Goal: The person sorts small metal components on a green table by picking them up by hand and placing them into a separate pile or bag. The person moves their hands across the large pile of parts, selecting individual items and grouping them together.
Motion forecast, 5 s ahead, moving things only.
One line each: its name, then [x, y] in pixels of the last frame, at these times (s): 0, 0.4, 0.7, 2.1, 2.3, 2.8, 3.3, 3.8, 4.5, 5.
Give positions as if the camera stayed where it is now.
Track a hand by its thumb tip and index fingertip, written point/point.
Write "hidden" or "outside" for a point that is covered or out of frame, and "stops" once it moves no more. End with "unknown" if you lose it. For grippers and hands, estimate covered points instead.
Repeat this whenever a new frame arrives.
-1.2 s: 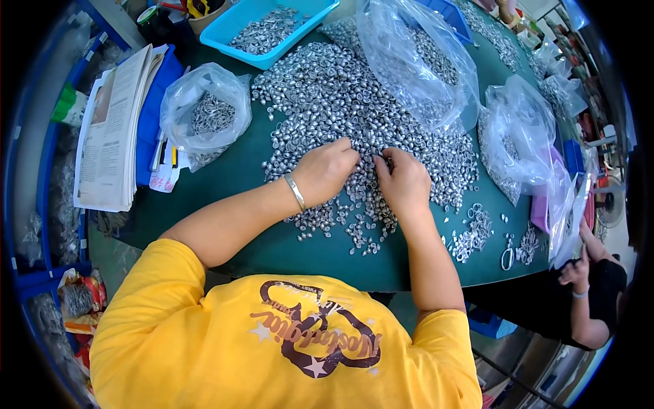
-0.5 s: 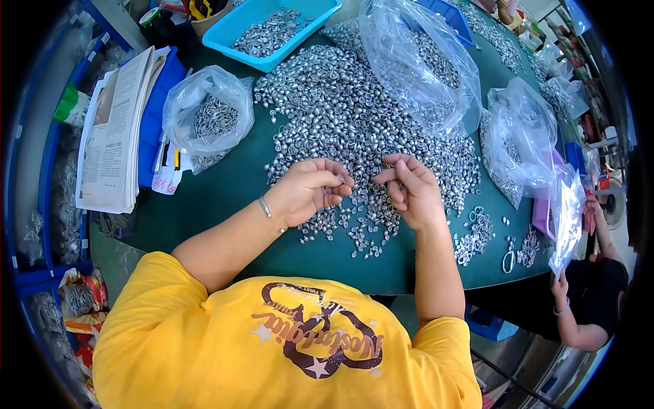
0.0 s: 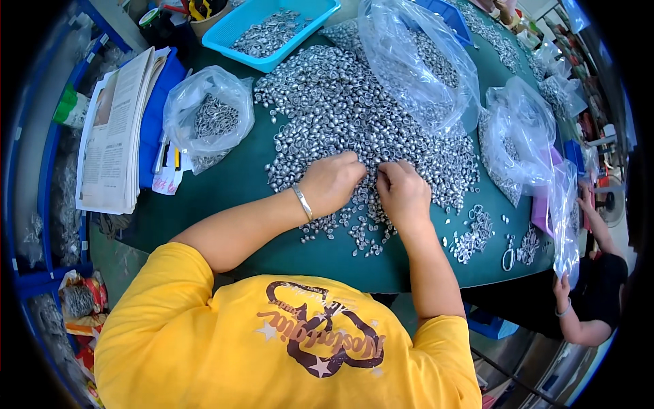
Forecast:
handful of small silver metal parts: [345, 180] [348, 179] [350, 179] hidden hidden [317, 208] [324, 221] [321, 200] hidden hidden
left hand: [356, 181]/[359, 177] [352, 178]/[349, 175] [350, 175]/[351, 175] [335, 218]/[341, 211] [331, 222]/[334, 216] [321, 211]/[325, 207] [326, 223]/[328, 215] [316, 194]/[324, 191] [342, 219]/[345, 214] [341, 201]/[344, 200]
right hand: [383, 173]/[384, 167] [435, 180]/[433, 177] [403, 182]/[406, 182] [392, 213]/[391, 206] [375, 205]/[375, 200] [403, 209]/[403, 204] [405, 206]/[403, 206] [339, 224]/[341, 222] [344, 223]/[349, 221] [350, 206]/[357, 202]

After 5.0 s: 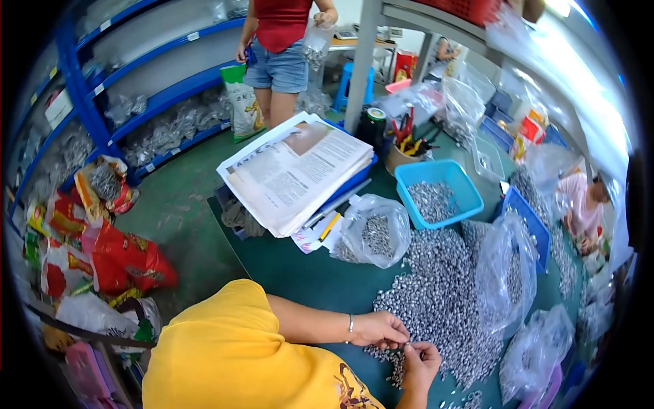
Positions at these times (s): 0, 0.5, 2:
left hand: [406, 341]/[407, 341] [406, 342]/[406, 339] [390, 220]/[400, 216]
right hand: [407, 347]/[413, 347] [422, 341]/[420, 341] [408, 342]/[408, 337]

